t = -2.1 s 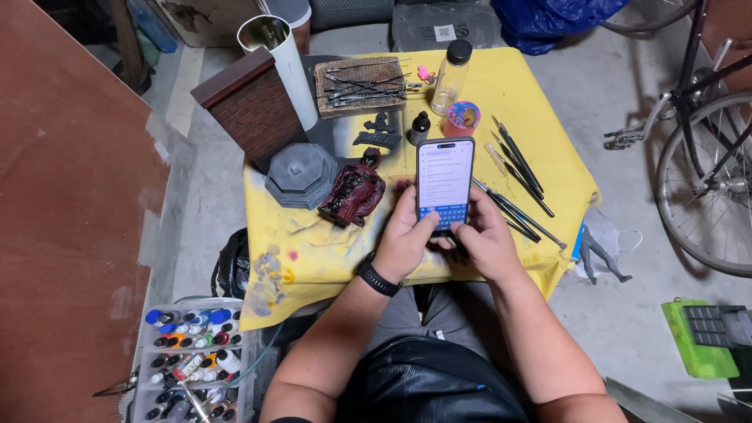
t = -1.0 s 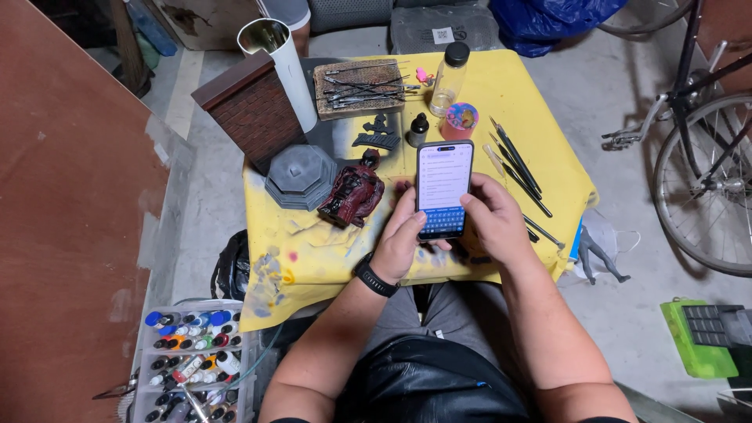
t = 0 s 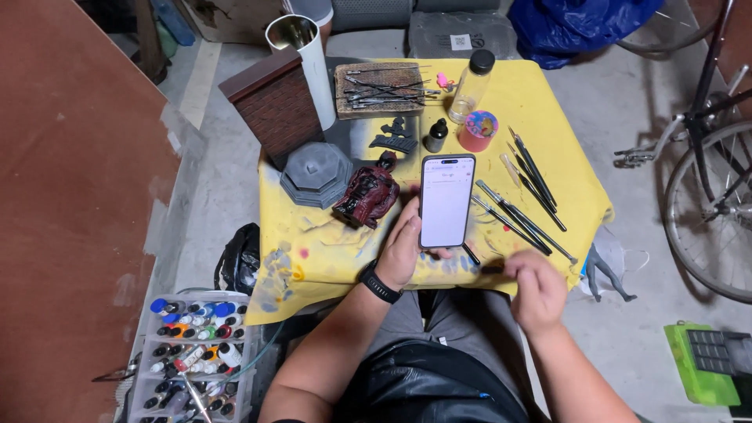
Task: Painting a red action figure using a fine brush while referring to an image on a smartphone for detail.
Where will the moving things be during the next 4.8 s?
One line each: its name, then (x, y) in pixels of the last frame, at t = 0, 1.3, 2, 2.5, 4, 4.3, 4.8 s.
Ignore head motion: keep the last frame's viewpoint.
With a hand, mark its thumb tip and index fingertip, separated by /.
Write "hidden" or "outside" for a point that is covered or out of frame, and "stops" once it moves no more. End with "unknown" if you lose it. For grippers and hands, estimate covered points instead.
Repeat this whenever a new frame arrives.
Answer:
left hand: (418, 216)/(432, 189) (418, 215)/(441, 194) (437, 223)/(438, 194) (433, 223)/(433, 191) (414, 214)/(436, 191) stops
right hand: (525, 262)/(505, 267) (515, 306)/(511, 312) (478, 296)/(471, 294) (495, 225)/(493, 221) (458, 250)/(459, 235) (486, 235)/(492, 219) (462, 217)/(460, 210)

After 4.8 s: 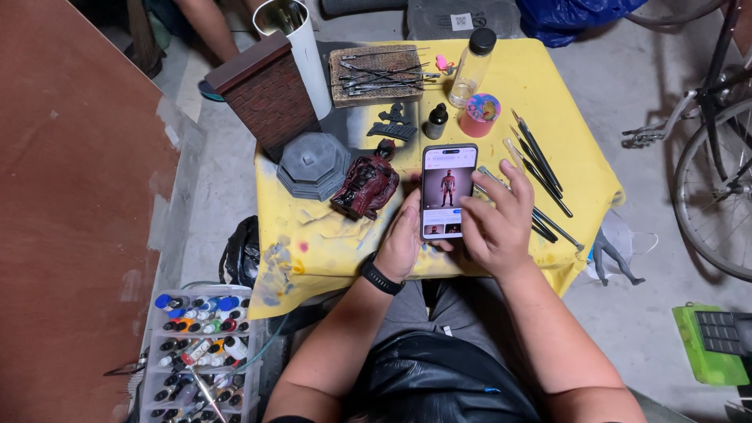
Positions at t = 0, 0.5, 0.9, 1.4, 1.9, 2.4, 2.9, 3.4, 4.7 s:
right hand: (462, 207)/(461, 200) (460, 218)/(453, 212) (470, 201)/(471, 196) (456, 188)/(460, 187) (452, 190)/(461, 178) (451, 199)/(466, 179) (456, 201)/(469, 186) (456, 202)/(469, 186) (470, 213)/(486, 193)

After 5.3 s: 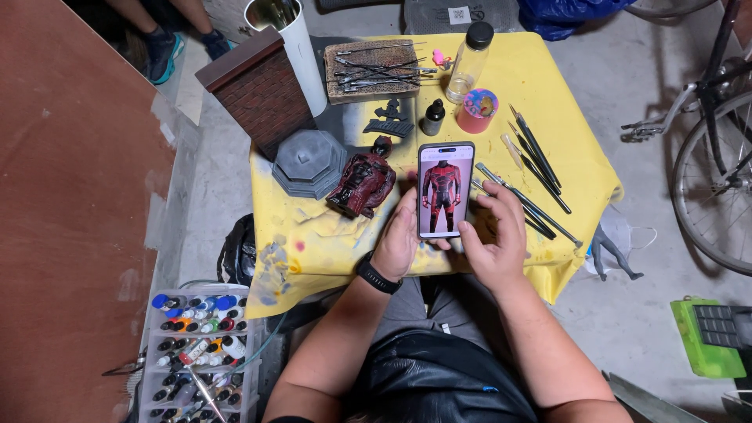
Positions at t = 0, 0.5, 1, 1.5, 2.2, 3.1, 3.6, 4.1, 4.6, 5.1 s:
smartphone: (444, 189) (436, 182) (464, 179) (570, 120) (547, 99) (544, 105) (554, 98) (438, 64) (272, 101) (270, 104)
left hand: (405, 206)/(435, 178) (403, 210)/(430, 177) (446, 217)/(460, 176) (414, 271)/(421, 253) (360, 228)/(311, 194) (361, 227)/(313, 192) (300, 221)/(285, 199) (305, 177)/(312, 163) (270, 141)/(263, 117) (255, 132)/(247, 113)
right hand: (462, 220)/(480, 198) (432, 239)/(492, 191) (446, 226)/(518, 186) (549, 172)/(615, 123) (538, 138)/(575, 93) (538, 138)/(572, 100) (545, 131)/(582, 100) (435, 129)/(470, 73) (290, 159)/(301, 77) (264, 156)/(302, 77)

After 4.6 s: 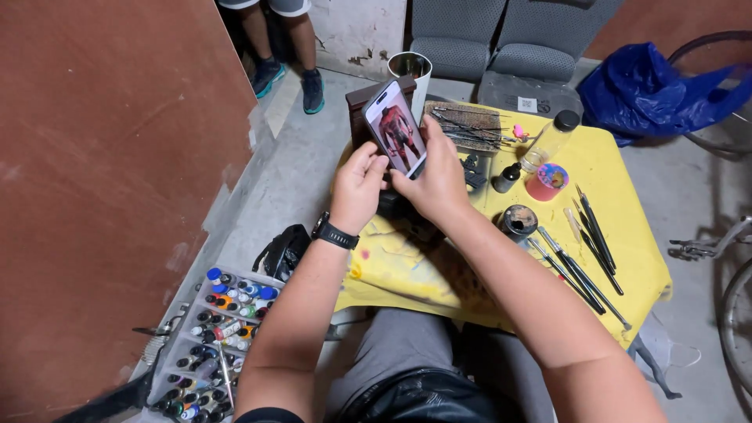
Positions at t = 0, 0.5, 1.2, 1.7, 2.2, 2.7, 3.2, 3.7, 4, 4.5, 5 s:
smartphone: (395, 129) (389, 131) (389, 136) (383, 139) stops
red action figure: (442, 213) (442, 213) (442, 213) (442, 213) (442, 213) (442, 213) (447, 214) (446, 211) (449, 212) (451, 220) (449, 228)
left hand: (380, 159)/(380, 140) (372, 150)/(369, 133) (369, 151)/(367, 137) (365, 155)/(362, 142) (362, 160)/(362, 149) (434, 247)/(405, 207) (441, 242)/(414, 218) (433, 238)/(414, 213) (431, 245)/(412, 211) (438, 253)/(417, 218) (435, 257)/(417, 224)
right hand: (394, 177)/(428, 116) (373, 170)/(424, 117) (373, 167)/(425, 122) (380, 173)/(420, 124) (434, 165)/(451, 126) (606, 255)/(614, 240) (629, 299)/(638, 289) (590, 278)/(593, 268) (554, 282)/(554, 276) (511, 266)/(518, 264) (516, 273)/(522, 266)

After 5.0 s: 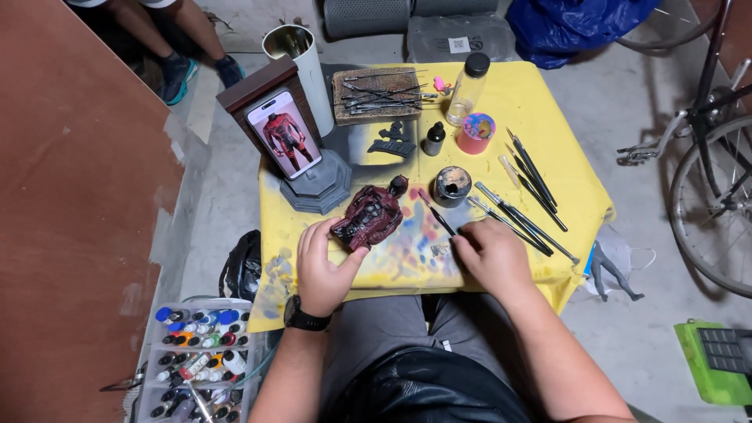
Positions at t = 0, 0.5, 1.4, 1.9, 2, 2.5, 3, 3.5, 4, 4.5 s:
red action figure: (371, 215) (368, 220) (375, 196) (375, 195) (374, 195) (373, 196) (370, 197) (371, 199) (364, 206) (360, 205)
fine black paintbrush: (451, 231) (448, 226) (528, 175) (519, 181) (516, 180) (518, 181) (520, 184) (532, 185) (500, 198) (429, 193)
left hand: (366, 248)/(337, 219) (366, 259)/(336, 228) (359, 233)/(335, 200) (363, 231)/(339, 202) (363, 231)/(338, 202) (364, 230)/(337, 201) (361, 235)/(341, 203) stops
right hand: (457, 238)/(462, 229) (453, 233)/(462, 231) (539, 175)/(533, 169) (529, 172)/(517, 176) (523, 172)/(513, 177) (527, 173)/(516, 177) (526, 175)/(518, 182) (539, 179)/(525, 179) (502, 203)/(491, 192) (421, 198)/(414, 192)

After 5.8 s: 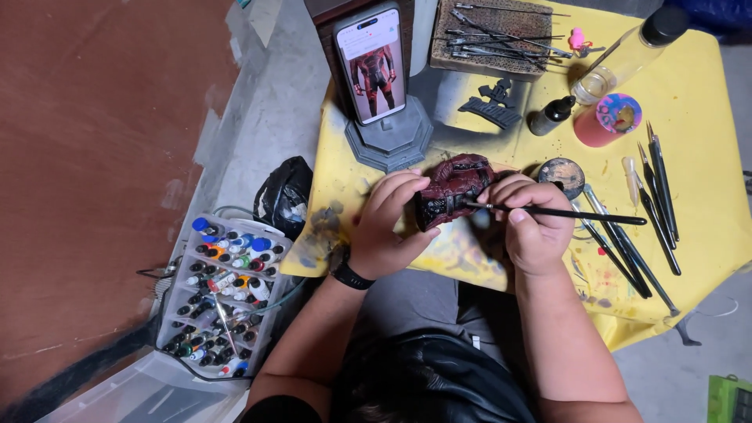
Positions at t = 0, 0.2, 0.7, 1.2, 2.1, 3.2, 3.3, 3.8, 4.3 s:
red action figure: (456, 189) (455, 191) (454, 192) (454, 192) (455, 192) (455, 191) (454, 192) (452, 198) (445, 202)
fine black paintbrush: (557, 213) (555, 217) (552, 218) (553, 217) (546, 219) (545, 219) (543, 219) (552, 216) (563, 225)

